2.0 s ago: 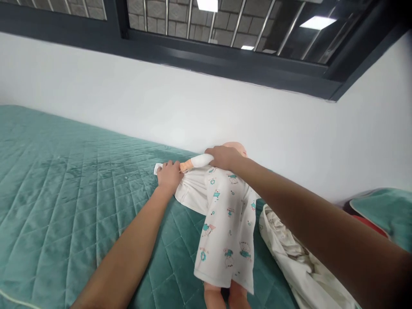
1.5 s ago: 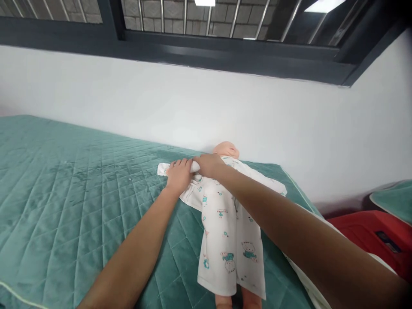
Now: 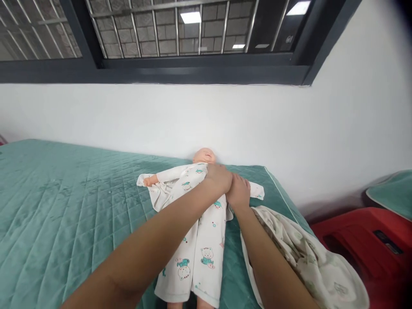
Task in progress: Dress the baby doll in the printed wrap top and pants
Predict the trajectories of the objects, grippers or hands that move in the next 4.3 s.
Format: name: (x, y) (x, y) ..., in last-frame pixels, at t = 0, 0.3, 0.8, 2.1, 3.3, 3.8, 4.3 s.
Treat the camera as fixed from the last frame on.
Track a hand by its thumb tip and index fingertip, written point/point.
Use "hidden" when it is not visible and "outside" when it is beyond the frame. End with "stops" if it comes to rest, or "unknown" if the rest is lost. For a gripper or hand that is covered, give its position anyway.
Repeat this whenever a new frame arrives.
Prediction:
baby doll: (201, 179) (199, 178) (196, 180) (189, 178) (184, 176) (185, 178) (185, 181)
white printed wrap top: (229, 208) (229, 204) (230, 202) (225, 201) (227, 198) (226, 198) (222, 196)
left hand: (226, 180)/(223, 180) (224, 182)/(223, 178) (226, 184)/(224, 178) (223, 181)/(224, 176) (216, 176)/(219, 171) (219, 179)/(221, 173) (177, 171)/(179, 165)
right hand: (229, 180)/(227, 177) (227, 179)/(227, 175) (236, 178)/(232, 173) (238, 177)/(236, 177) (242, 174)/(240, 173) (244, 174)/(246, 172) (229, 174)/(226, 169)

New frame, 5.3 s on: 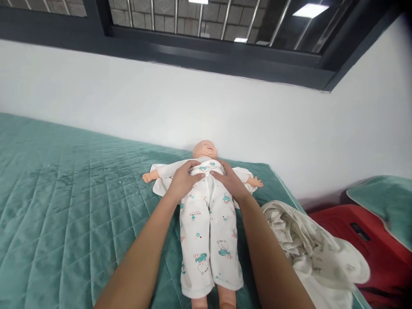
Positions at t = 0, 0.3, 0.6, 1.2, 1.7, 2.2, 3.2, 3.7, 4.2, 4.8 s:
white pants with teal print: (209, 227) (208, 229) (209, 233) (209, 237) (207, 241) (207, 243) (206, 240) (205, 242) (206, 228) (206, 234)
left hand: (203, 174)/(201, 166) (200, 174)/(201, 170) (199, 176)/(205, 174) (192, 187)/(199, 183) (188, 203)/(190, 202) (186, 201)/(188, 199) (191, 218)/(189, 224) (192, 211)/(188, 204) (196, 194)/(191, 190) (195, 221)/(187, 229)
right hand: (212, 171)/(215, 160) (212, 174)/(217, 172) (215, 182)/(221, 188) (223, 180)/(229, 197) (222, 185)/(228, 200) (228, 206)/(230, 220) (221, 208)/(224, 208) (220, 218)/(223, 225) (220, 213)/(222, 202) (223, 213)/(220, 205)

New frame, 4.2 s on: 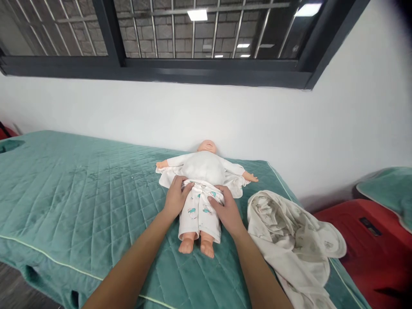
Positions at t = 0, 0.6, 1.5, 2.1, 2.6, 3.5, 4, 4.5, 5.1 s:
white pants with teal print: (200, 210) (201, 216) (199, 216) (198, 213) (196, 217) (192, 239) (177, 285) (164, 298) (133, 288)
left hand: (192, 183)/(189, 181) (190, 202)/(184, 210) (188, 198)/(188, 195) (186, 204)/(185, 204) (186, 221)/(181, 206) (183, 258)/(181, 224) (158, 280)/(166, 258) outside/(126, 243) (129, 173)/(128, 184)
right hand: (211, 196)/(213, 189) (214, 198)/(213, 191) (211, 217)/(214, 219) (210, 200)/(212, 202) (207, 211)/(209, 217) (189, 266)/(196, 244) (181, 291)/(191, 272) (175, 263)/(196, 266) (196, 93)/(223, 164)

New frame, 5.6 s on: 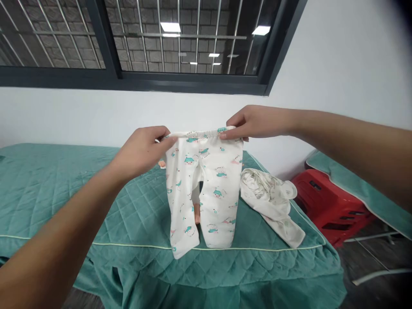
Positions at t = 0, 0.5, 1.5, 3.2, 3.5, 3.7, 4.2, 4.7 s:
baby doll: (196, 206) (196, 206) (199, 165) (121, 155) (117, 157) stops
white pants with teal print: (203, 182) (174, 148) (163, 186) (167, 186) (167, 186) (167, 186) (180, 191) (217, 192)
white printed wrap top: (225, 168) (225, 168) (225, 168) (225, 168) (225, 168) (225, 168) (206, 169) (218, 173)
left hand: (177, 138)/(168, 149) (158, 98)/(151, 96) (185, 172)/(186, 172) (106, 157)/(114, 163) (102, 158)/(109, 166) unknown
right hand: (226, 137)/(239, 138) (180, 133)/(169, 111) (195, 158)/(201, 149) unknown

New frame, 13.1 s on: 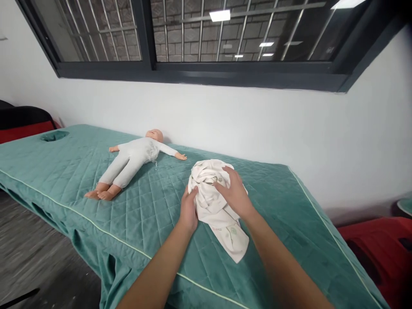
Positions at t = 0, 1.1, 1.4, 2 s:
smaller cream baby garment: (211, 179) (308, 207) (297, 234) (291, 229)
right hand: (216, 182)/(222, 168) (299, 188)/(293, 189) (299, 215)/(298, 205) (304, 237)/(286, 218)

